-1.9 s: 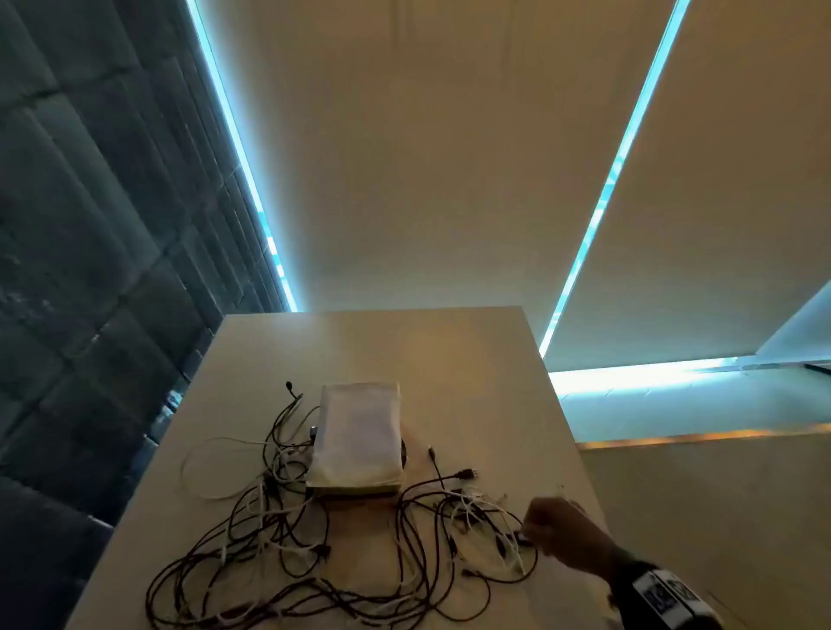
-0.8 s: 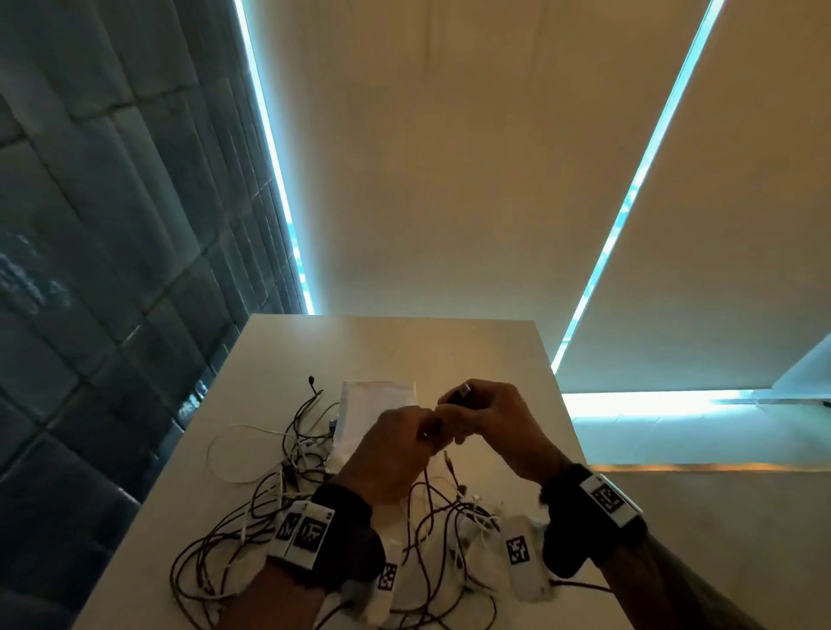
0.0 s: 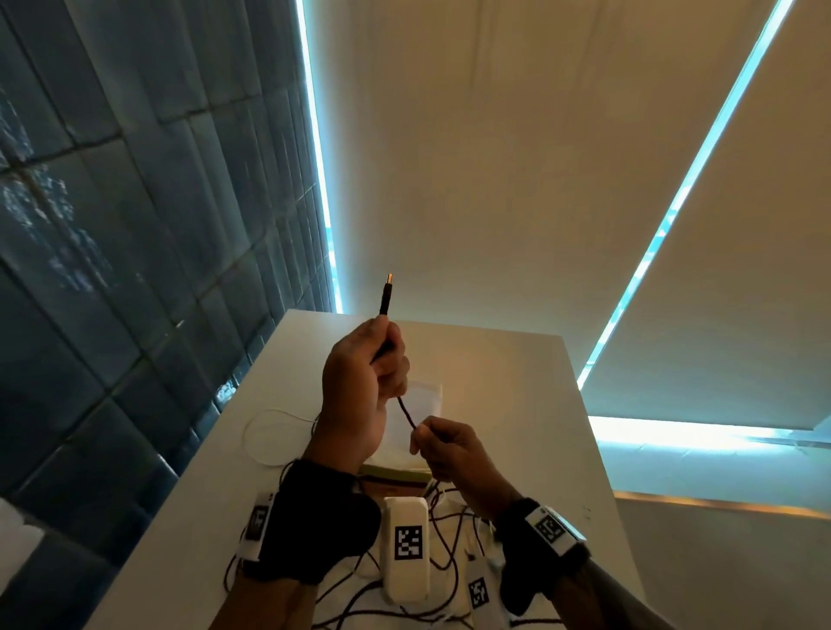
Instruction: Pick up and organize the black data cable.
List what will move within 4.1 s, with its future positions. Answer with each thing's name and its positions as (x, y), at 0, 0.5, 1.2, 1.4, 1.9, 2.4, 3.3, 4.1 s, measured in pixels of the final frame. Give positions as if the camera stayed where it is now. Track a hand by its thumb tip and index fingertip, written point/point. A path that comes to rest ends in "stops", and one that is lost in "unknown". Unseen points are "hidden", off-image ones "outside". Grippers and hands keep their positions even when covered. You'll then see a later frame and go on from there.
black USB data cable: (406, 413) (390, 399) (395, 440) (392, 445) (389, 415) (348, 426) (355, 420) (358, 425)
left hand: (383, 321)/(401, 347) (346, 337)/(361, 366) (357, 355)/(365, 383) (353, 355)/(362, 382) (338, 348)/(352, 379) (336, 365)/(352, 388) (291, 361)/(300, 390) (292, 348)/(296, 379)
right hand: (418, 424)/(416, 449) (427, 412)/(417, 423) (410, 458)/(404, 477) (410, 459)/(409, 481) (415, 428)/(408, 444) (382, 430)/(376, 447) (387, 428)/(382, 443) (382, 434)/(374, 452)

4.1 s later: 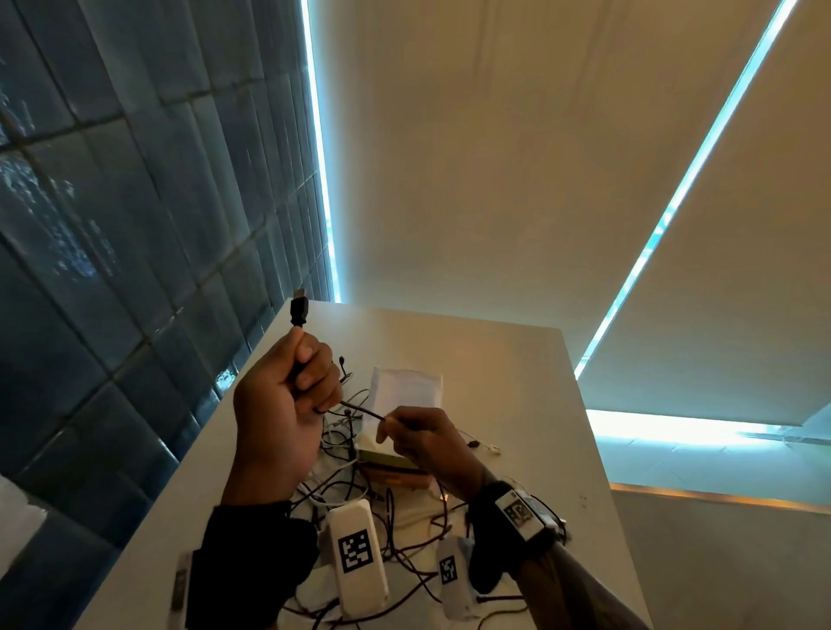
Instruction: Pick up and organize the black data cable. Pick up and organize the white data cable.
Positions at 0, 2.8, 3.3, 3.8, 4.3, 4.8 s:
black USB data cable: (364, 410) (488, 460) (450, 476) (435, 459) (399, 481) (429, 490)
white USB data cable: (474, 440) (474, 440) (474, 440) (474, 440) (466, 434) (472, 399)
left hand: (301, 332)/(306, 362) (436, 348)/(448, 359) (382, 341)/(395, 352) (396, 353)/(407, 365) (352, 377)/(367, 388) (387, 371)/(407, 386)
right hand: (386, 420)/(379, 438) (523, 454)/(515, 487) unknown

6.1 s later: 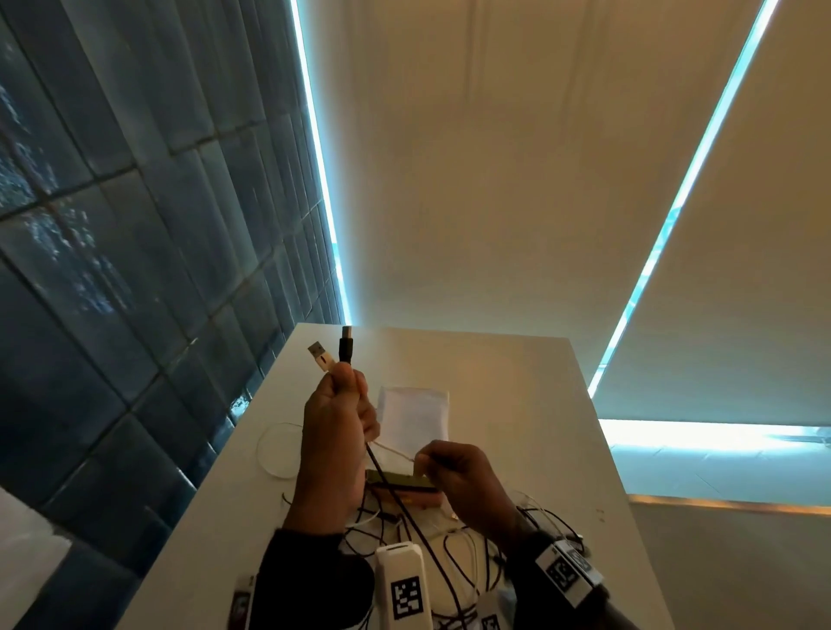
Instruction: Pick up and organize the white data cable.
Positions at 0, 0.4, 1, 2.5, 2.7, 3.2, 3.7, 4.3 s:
black USB data cable: (390, 487) (352, 491) (384, 472) (378, 472) (375, 469) (369, 500) (355, 497) (365, 480)
white USB data cable: (393, 451) (384, 455) (372, 404) (355, 408) (377, 446) (378, 467) (374, 382) (374, 437)
left hand: (346, 363)/(369, 390) (289, 359)/(311, 381) (341, 362)/(365, 384) (337, 363)/(358, 377) (331, 358)/(339, 378) (318, 364)/(327, 385) (318, 372)/(333, 392) (321, 352)/(330, 383)
right hand: (419, 461)/(415, 476) (450, 485)/(446, 503) (408, 433)/(401, 449) (388, 443)/(383, 463) (396, 464)/(398, 487) (421, 494)/(420, 510) (408, 396)/(402, 410) (402, 443)/(398, 463)

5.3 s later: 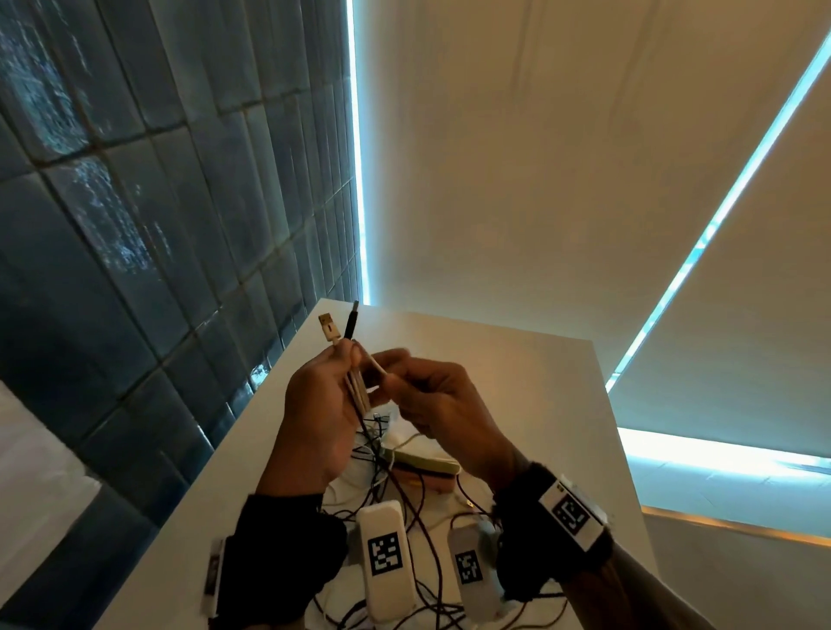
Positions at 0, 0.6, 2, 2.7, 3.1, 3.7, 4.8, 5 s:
black USB data cable: (387, 470) (371, 434) (379, 451) (376, 454) (384, 442) (346, 447) stops
white USB data cable: (362, 387) (395, 417) (401, 424) (363, 388) (388, 398) (353, 409) (367, 424) (361, 424)
left hand: (344, 340)/(366, 356) (322, 319)/(336, 346) (335, 327)/(347, 355) (353, 339)/(375, 357) (335, 320)/(344, 342) (311, 332)/(320, 353) (304, 333)/(315, 356) (297, 334)/(310, 355)
right hand: (394, 377)/(377, 390) (426, 450)/(427, 467) (434, 451)/(431, 468) (404, 360)/(394, 377) (408, 419)/(405, 442) (415, 435)/(411, 454) (402, 468)/(394, 489) (404, 462)/(398, 483)

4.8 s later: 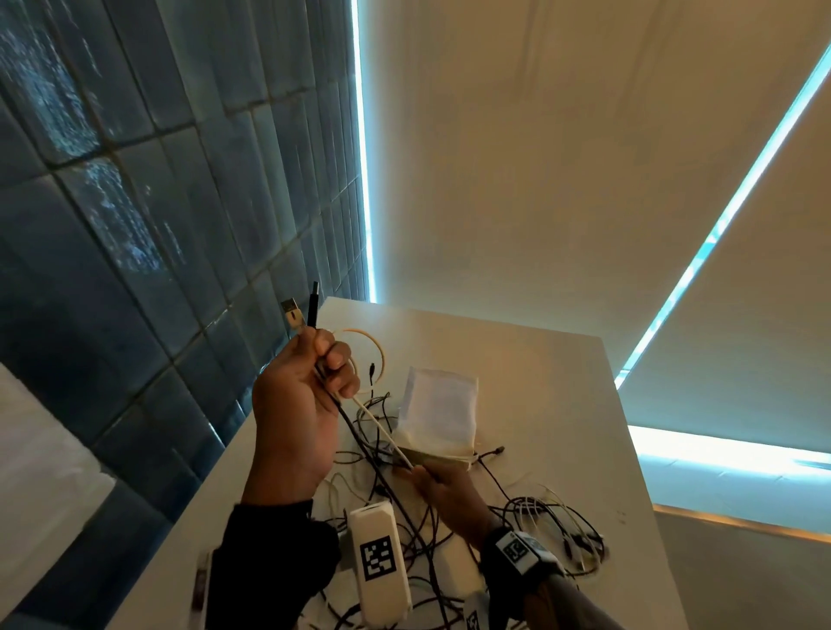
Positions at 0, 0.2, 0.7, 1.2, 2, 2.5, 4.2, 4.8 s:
black USB data cable: (362, 446) (356, 448) (370, 455) (361, 443) (346, 444) (366, 433) hidden (414, 451)
white USB data cable: (377, 422) (371, 421) (344, 381) (354, 368) (361, 359) (366, 357) hidden (410, 387)
left hand: (313, 332)/(325, 354) (306, 333)/(320, 353) (325, 338)/(347, 348) (301, 321)/(310, 341) (312, 338)/(325, 356) (306, 320)/(315, 339) unknown
right hand: (411, 465)/(404, 486) (413, 460)/(408, 480) (382, 357)/(375, 375) (393, 436)/(393, 457) (406, 356)/(398, 363) (376, 406)/(371, 427) unknown

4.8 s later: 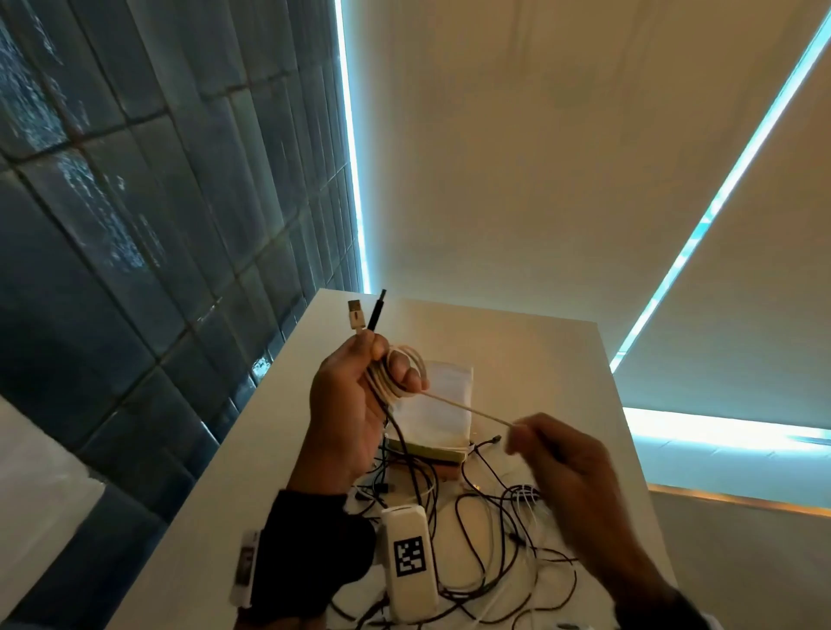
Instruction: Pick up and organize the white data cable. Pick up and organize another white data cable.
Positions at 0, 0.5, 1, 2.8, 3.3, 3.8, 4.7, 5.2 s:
black USB data cable: (405, 449) hidden hidden (494, 452) (370, 437) (398, 437) (393, 442) (420, 468)
white USB data cable: (400, 383) hidden hidden (507, 442) (382, 441) (398, 442) (396, 441) (403, 451)
second white data cable: hidden hidden hidden hidden hidden hidden (474, 452) (475, 436)

